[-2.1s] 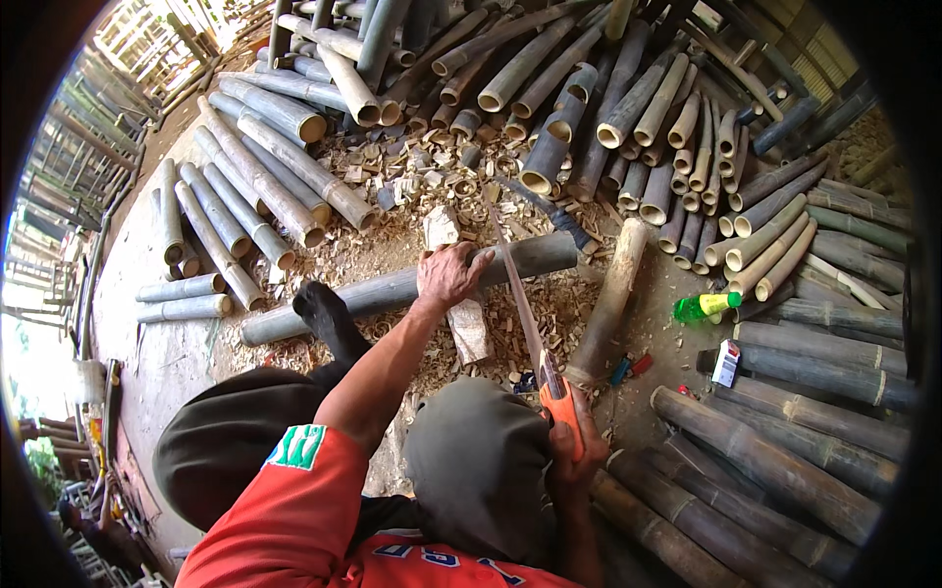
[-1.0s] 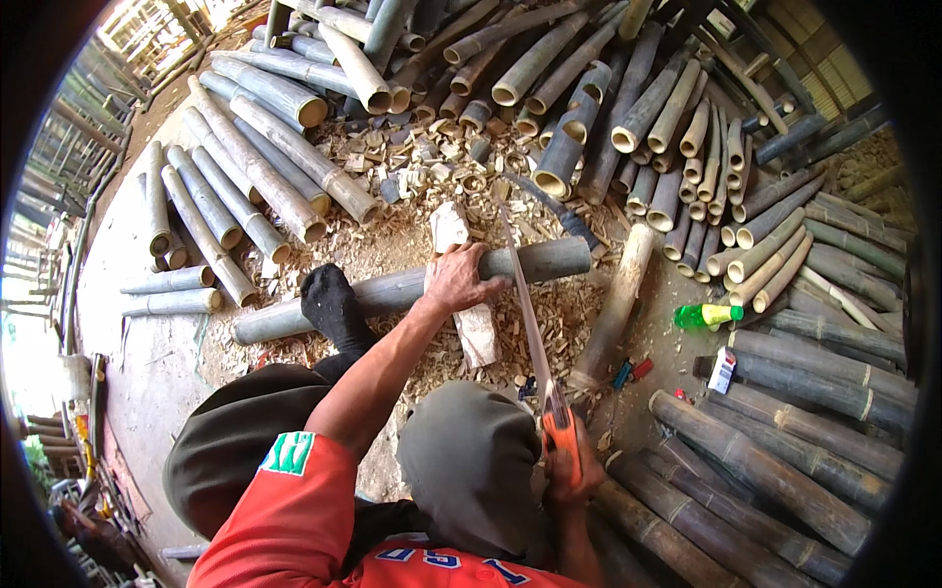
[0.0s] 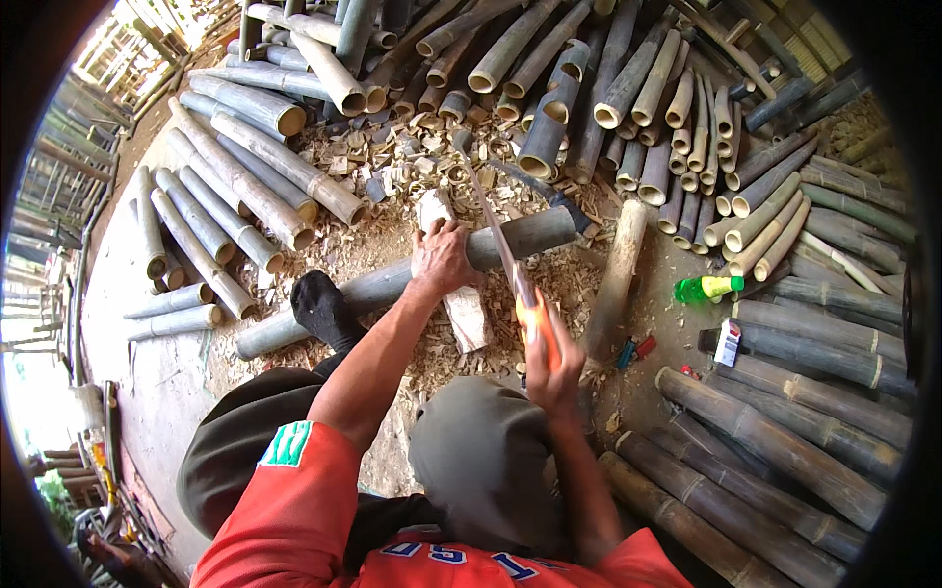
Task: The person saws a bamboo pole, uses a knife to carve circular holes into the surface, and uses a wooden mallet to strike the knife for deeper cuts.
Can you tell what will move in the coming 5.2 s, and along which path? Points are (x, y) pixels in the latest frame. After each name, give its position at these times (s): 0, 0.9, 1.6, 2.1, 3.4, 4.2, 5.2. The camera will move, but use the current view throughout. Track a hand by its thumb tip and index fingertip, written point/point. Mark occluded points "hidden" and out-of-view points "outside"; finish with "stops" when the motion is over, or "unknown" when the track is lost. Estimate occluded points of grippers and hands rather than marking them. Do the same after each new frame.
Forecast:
hand saw with orange handle: (517, 279) (546, 371) (516, 273) (535, 352) (551, 374) (527, 333) (548, 377)
right hand: (532, 334)/(537, 305) (558, 428)/(563, 395) (539, 344)/(541, 318) (544, 399)/(551, 369) (576, 431)/(574, 404) (540, 377)/(543, 350) (562, 414)/(567, 389)

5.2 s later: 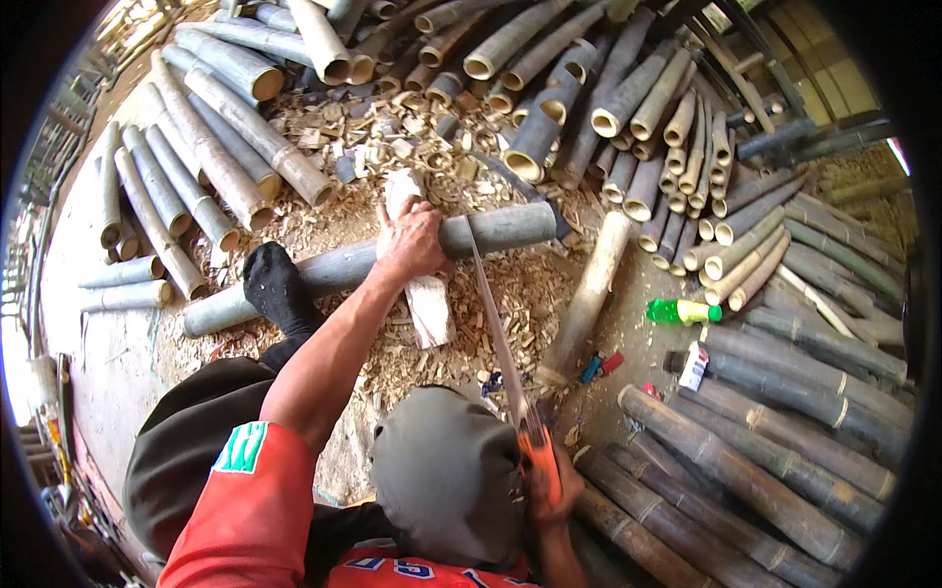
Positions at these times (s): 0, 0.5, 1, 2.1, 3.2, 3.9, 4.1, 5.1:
long grey-green bamboo pole: (327, 272) (325, 274) (324, 271) (346, 256) (338, 262) (344, 260) (325, 266) (327, 266)
short grey bamboo piece: (514, 226) (511, 226) (510, 223) (530, 213) (514, 220) (524, 225) (512, 217) (519, 228)
hand saw with orange handle: (514, 390) (499, 340) (491, 292) (516, 306) (494, 272) (521, 340) (503, 328) (539, 416)
left hand: (444, 265)/(434, 222) (447, 272)/(434, 225) (444, 269)/(433, 221) (473, 215)/(457, 165) (518, 252)/(503, 223) (520, 247)/(510, 216) (510, 254)/(502, 226) (515, 254)/(508, 221)
right hand: (526, 430)/(532, 402) (515, 394)/(518, 372) (499, 340)/(501, 330) (515, 354)/(523, 323) (475, 345)/(490, 315) (503, 390)/(513, 361) (483, 384)/(497, 355) (517, 456)/(529, 424)

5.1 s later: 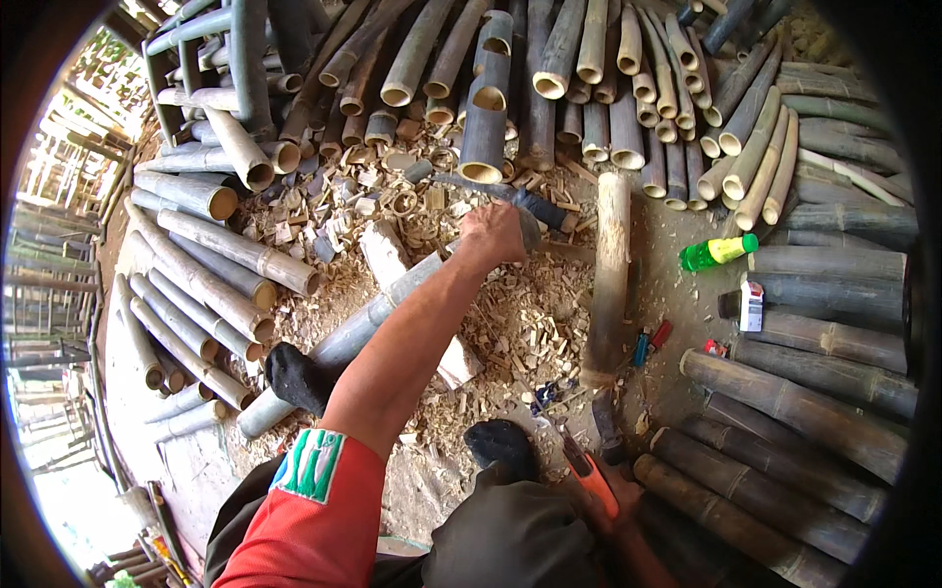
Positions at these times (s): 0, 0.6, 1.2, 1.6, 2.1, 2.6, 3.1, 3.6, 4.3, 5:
long grey-green bamboo pole: (347, 341) (347, 341) (347, 341) (347, 341) (347, 341) (340, 347) (314, 374) (131, 420) (351, 335) (373, 351)
short grey bamboo piece: (508, 235) (452, 325) (319, 386) (238, 310) (133, 185) (133, 185) (133, 185) hidden hidden hidden
hand saw with orange handle: (568, 444) (529, 372) (510, 341) (515, 326) (537, 380) (684, 211) (655, 208) stops
pale wooden block: (449, 353) (449, 353) (449, 353) (449, 353) (449, 353) (449, 353) (449, 353) (426, 312) (512, 403) (525, 399)
left hand: (516, 261)/(498, 229) (477, 317)/(498, 278) (367, 366)/(339, 322) (229, 290)/(247, 290) (296, 369)/(306, 341) (313, 379)/(341, 378) (276, 398)/(286, 385) (177, 434)/(154, 414) (372, 428)/(347, 400) (338, 461)/(319, 424)
right hand: (571, 476)/(578, 439) (549, 415)/(545, 380) (532, 428)/(556, 383) (534, 425)/(549, 373) (546, 424)/(564, 384) (665, 257)/(694, 233) (556, 307)/(581, 273) (467, 372)/(484, 329) (533, 405)/(545, 358) (405, 336)/(391, 297)

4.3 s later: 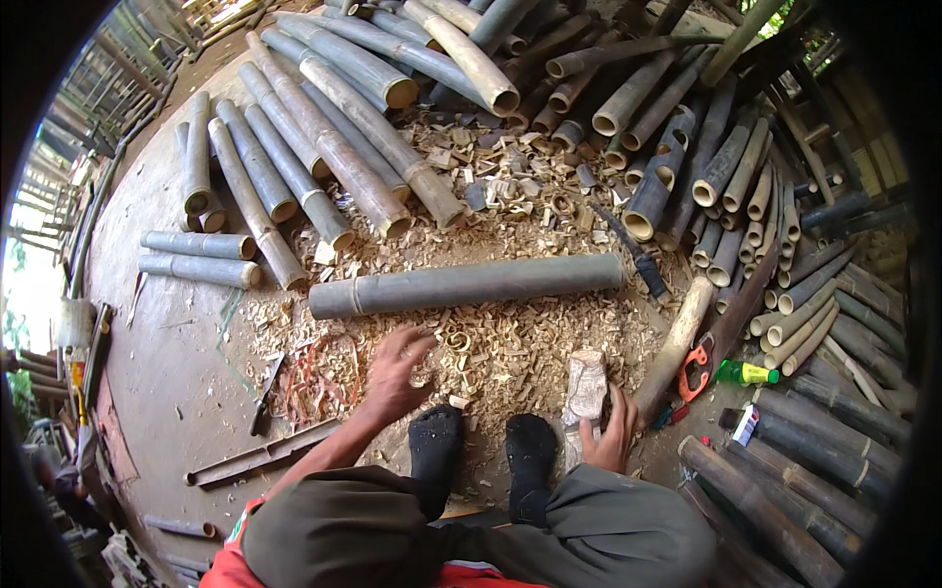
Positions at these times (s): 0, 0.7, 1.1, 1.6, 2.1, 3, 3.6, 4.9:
long grey-green bamboo pole: (468, 284) (474, 309) (473, 337) (470, 321) (489, 299) (476, 293) (491, 308) (504, 308)
pale wooden block: (584, 409) (583, 412) (585, 406) (572, 426) stops
dark bamboo tube with round holes: (659, 172) (659, 172) (659, 172) (659, 172) (663, 174) (517, 351) (488, 357) (489, 353)
left hand: (430, 376)/(431, 339) (388, 392)/(389, 346) (446, 366)/(443, 318) (448, 348)/(445, 305) (491, 328)/(490, 269) (412, 379)/(414, 334) (338, 319)/(338, 316) (369, 368)/(330, 341)
right hand: (585, 420)/(616, 386) (511, 312)/(516, 273) (581, 401)/(621, 386) (603, 374)/(621, 366) (653, 210)/(644, 218) (621, 349)/(626, 338) (614, 351)/(619, 347) (597, 477)/(620, 468)

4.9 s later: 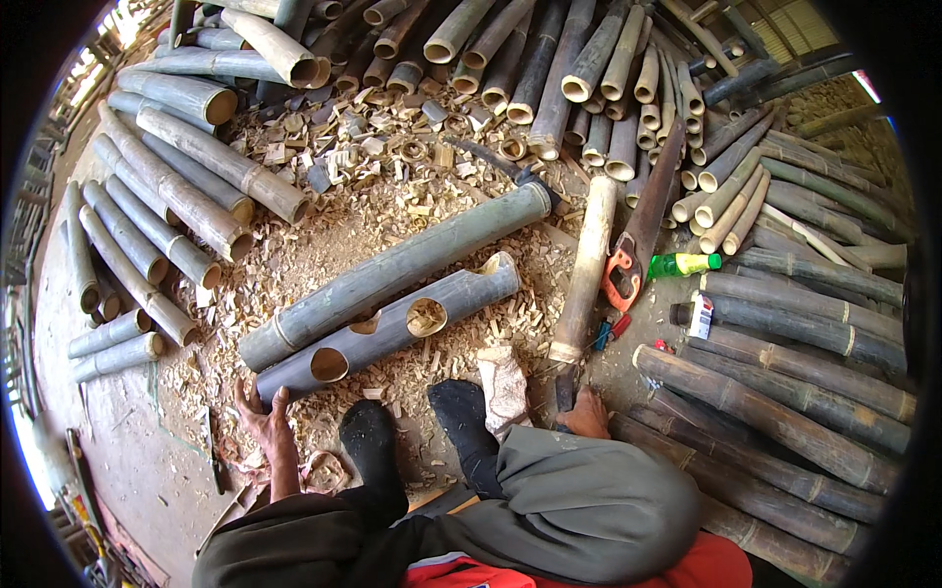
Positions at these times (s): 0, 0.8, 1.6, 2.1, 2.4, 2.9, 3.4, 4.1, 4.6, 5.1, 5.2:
curved carving knife: (567, 397) (511, 331) (399, 342) (398, 339) (380, 351) (370, 356) (461, 333) (519, 335) (536, 268) (523, 279) (522, 277)
left hand: (281, 390)/(240, 377) (364, 385)/(320, 305) (367, 368)/(325, 291) (364, 366)/(325, 289) (369, 365)/(319, 289) (372, 367)/(321, 292) (310, 388)/(234, 368) (293, 392)/(245, 388) (386, 367)/(350, 271) (387, 365)/(359, 277) (387, 364)/(359, 276)
right hand: (557, 416)/(579, 398) (522, 306)/(518, 306) (422, 346)/(429, 343) (418, 339)/(428, 338) (403, 357)/(412, 352) (392, 360)/(398, 350) (471, 336)/(469, 332) (530, 345)/(524, 345) (540, 282)/(534, 278) (521, 304)/(527, 294) (520, 303)/(526, 291)

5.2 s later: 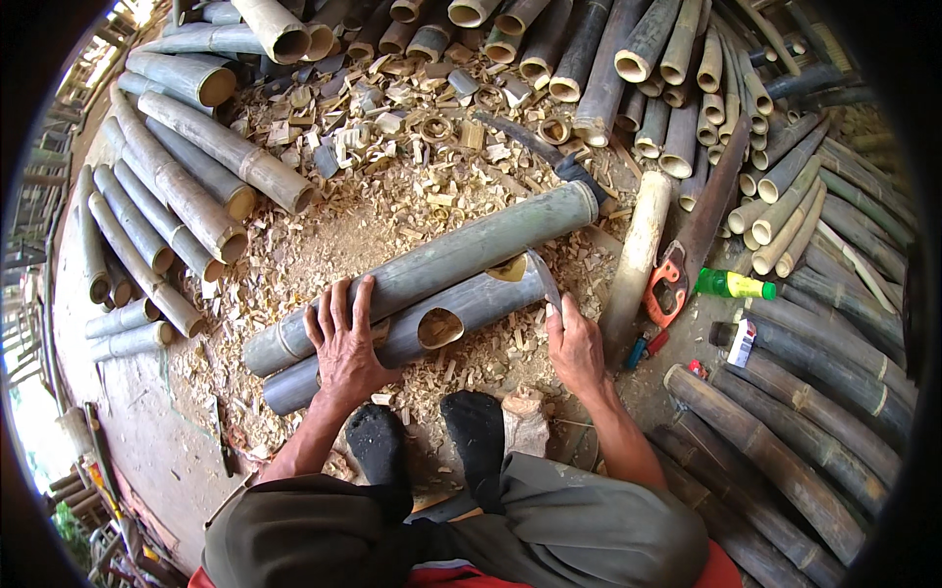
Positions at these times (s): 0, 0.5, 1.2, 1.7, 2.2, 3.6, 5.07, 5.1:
curved carving knife: (553, 294) (552, 292) (521, 310) (574, 304) (534, 294) (588, 294) stops
left hand: (398, 369)/(366, 278) (396, 370)/(366, 278) (396, 371)/(367, 279) (399, 363)/(348, 285) (307, 369)/(298, 346) (275, 358)/(262, 337) (387, 358)/(363, 265) (386, 359)/(362, 266)
right hand: (550, 313)/(557, 298) (549, 308)/(556, 304) (518, 327)/(528, 309) (553, 325)/(575, 300) (519, 315)/(551, 276) (555, 285)/(567, 291) (563, 284)/(569, 282) (560, 289)/(564, 283)

